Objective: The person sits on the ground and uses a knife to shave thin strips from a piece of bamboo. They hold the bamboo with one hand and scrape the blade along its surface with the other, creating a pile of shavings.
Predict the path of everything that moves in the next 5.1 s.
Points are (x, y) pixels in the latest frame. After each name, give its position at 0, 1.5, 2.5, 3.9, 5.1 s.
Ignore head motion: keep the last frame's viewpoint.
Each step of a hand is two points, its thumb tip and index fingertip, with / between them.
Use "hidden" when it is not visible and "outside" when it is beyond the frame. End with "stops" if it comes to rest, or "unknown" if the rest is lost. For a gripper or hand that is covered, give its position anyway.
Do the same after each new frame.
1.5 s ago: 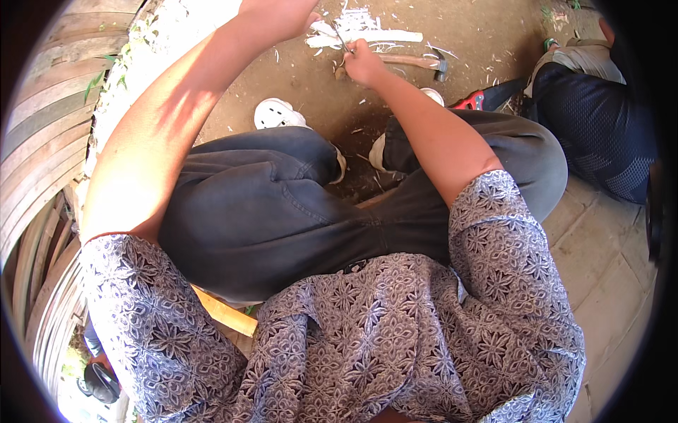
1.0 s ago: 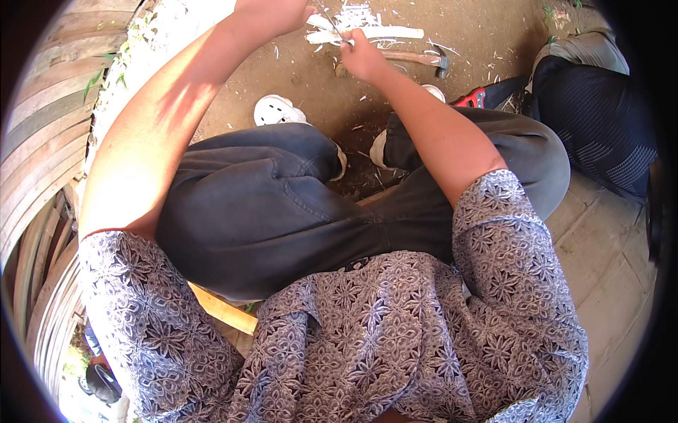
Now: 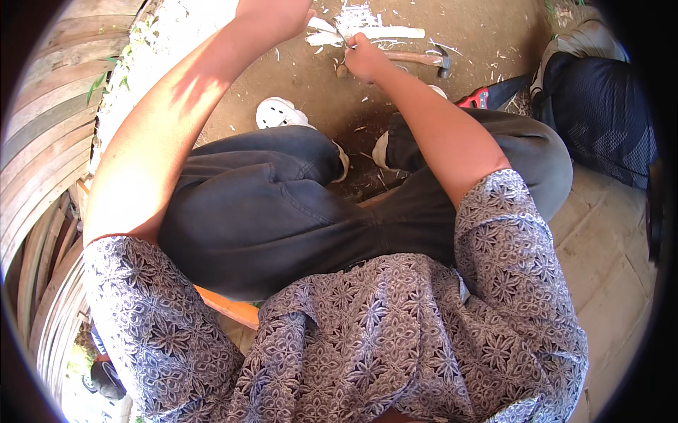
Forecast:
small knife: (343, 38) (346, 45) (344, 44) (345, 45) (336, 10)
short bamboo piece: (322, 24) (331, 30) (323, 30) (321, 29) (323, 10)
left hand: (292, 13)/(280, 11) (307, 23)/(309, 17) (295, 24)/(291, 20) (294, 23)/(290, 16) (101, 193)/(86, 161)
right hand: (341, 49)/(346, 41) (344, 51)/(349, 45) (346, 52)/(350, 48) (344, 54)/(351, 47) (314, 24)/(327, 13)

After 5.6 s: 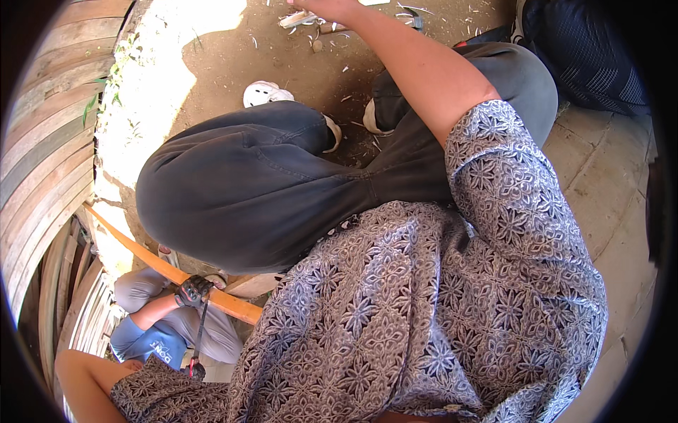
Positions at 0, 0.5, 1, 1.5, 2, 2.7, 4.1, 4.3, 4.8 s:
small knife: hidden hidden hidden hidden outside outside (304, 16) (303, 15) (309, 13)
short bamboo piece: hidden hidden hidden hidden (282, 3) (295, 7) (289, 16) (293, 16) (296, 12)
left hand: (131, 160)/(117, 136) (135, 156)/(122, 131) (141, 148)/(127, 123) (146, 129)/(134, 100) (279, 19)/outside (277, 15)/(266, 10) (278, 25)/(272, 20) (282, 25)/(279, 19) (283, 21)/(276, 16)
right hand: outside (292, 1)/outside outside (286, 3)/outside (275, 20)/(289, 6) (322, 12)/(318, 0) (300, 21)/(308, 24) (305, 20)/(314, 22) (306, 21)/(314, 24)

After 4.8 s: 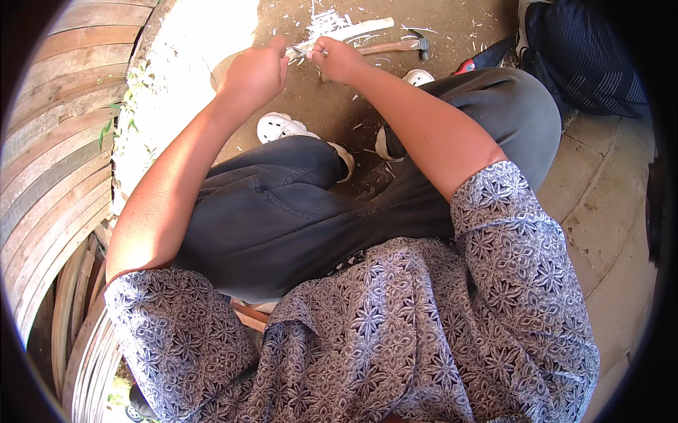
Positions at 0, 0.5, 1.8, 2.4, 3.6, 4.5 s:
right hand: (308, 56)/(317, 58) (321, 48)/(331, 51) (308, 54)/(320, 60) (307, 50)/(319, 54) stops

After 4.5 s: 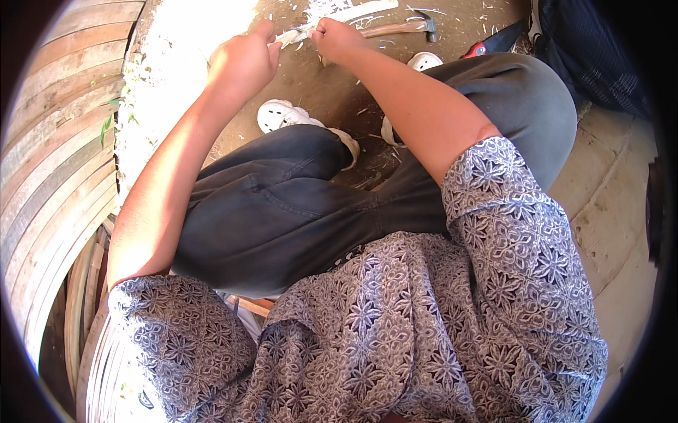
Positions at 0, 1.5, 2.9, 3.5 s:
small knife: (308, 32) (315, 34) (318, 32) (323, 38)
short bamboo piece: (290, 37) (307, 35) (295, 35) (302, 42)
left hand: (278, 43)/(268, 39) (294, 55)/(285, 46) (281, 39)/(270, 34) (288, 41)/(277, 38)
right hand: (311, 35)/(320, 38) (317, 34)/(327, 37) (320, 35)/(329, 36) (324, 41)/(335, 42)

